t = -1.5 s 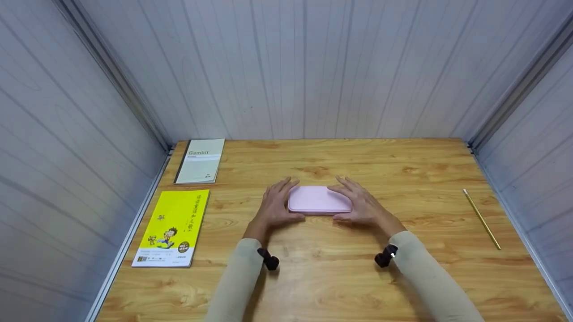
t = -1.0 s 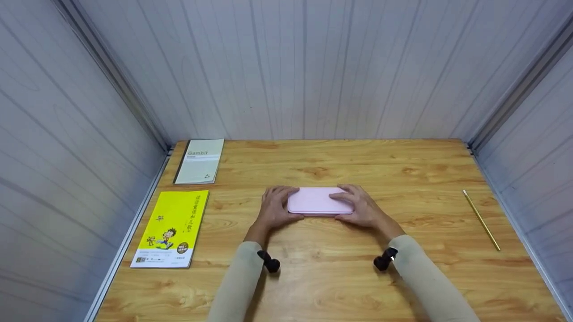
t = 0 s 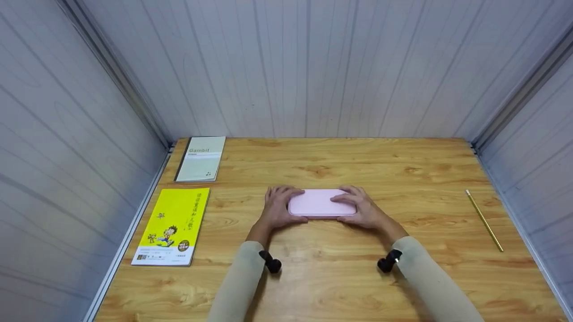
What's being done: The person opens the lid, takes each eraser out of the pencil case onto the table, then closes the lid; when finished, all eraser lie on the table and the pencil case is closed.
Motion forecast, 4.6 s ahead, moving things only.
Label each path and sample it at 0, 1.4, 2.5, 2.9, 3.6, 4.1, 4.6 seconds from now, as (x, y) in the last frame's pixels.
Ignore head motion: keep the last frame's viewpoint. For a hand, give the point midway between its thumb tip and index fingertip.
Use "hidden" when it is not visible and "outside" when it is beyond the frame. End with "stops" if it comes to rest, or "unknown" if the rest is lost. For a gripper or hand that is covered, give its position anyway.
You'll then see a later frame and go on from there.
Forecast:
right hand: (331, 208) (331, 209) (331, 209) (331, 209) (330, 209) (332, 204) (338, 195)

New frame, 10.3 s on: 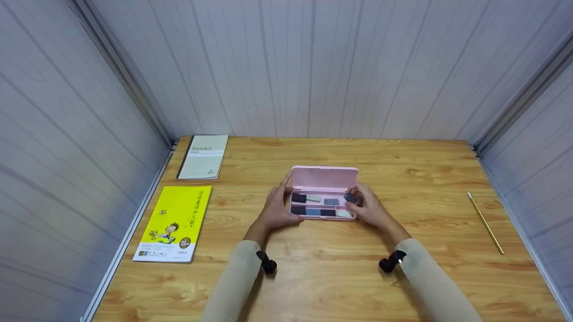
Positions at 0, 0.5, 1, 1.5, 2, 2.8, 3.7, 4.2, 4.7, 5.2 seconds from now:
blue eraser: (350, 198) (354, 193) (368, 186) (385, 181) (391, 185) (387, 187) stops
right hand: (343, 197) (349, 191) (362, 185) (379, 178) (385, 182) (384, 184) (370, 190) (347, 194) (332, 195) (327, 198)

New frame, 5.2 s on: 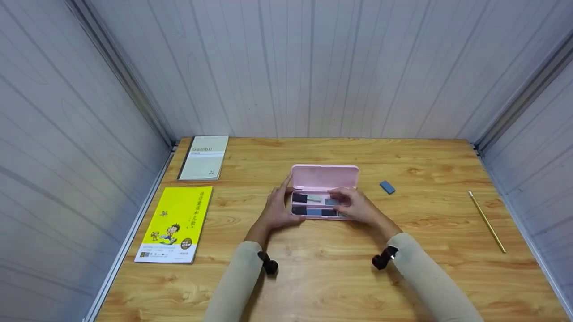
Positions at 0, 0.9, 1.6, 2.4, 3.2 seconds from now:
gray eraser: (331, 201) (334, 202) (337, 199) (343, 192) (370, 190)
right hand: (328, 198) (325, 202) (331, 198) (337, 191) (365, 188)

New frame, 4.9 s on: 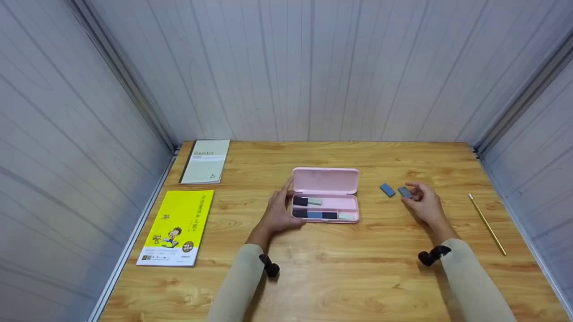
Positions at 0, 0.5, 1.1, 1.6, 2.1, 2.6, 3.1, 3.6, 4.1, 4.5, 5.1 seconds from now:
right hand: (401, 189) (398, 190) (374, 190) (354, 195) (330, 197) (314, 197) (311, 202) (310, 204) (310, 206) (314, 205) (319, 199)

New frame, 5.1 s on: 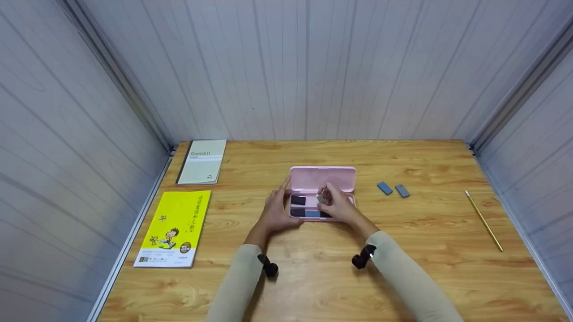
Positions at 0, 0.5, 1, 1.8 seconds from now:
pale green eraser: (321, 199) (322, 197) (332, 195) (366, 192)
right hand: (316, 198) (315, 196) (327, 194) (363, 190)

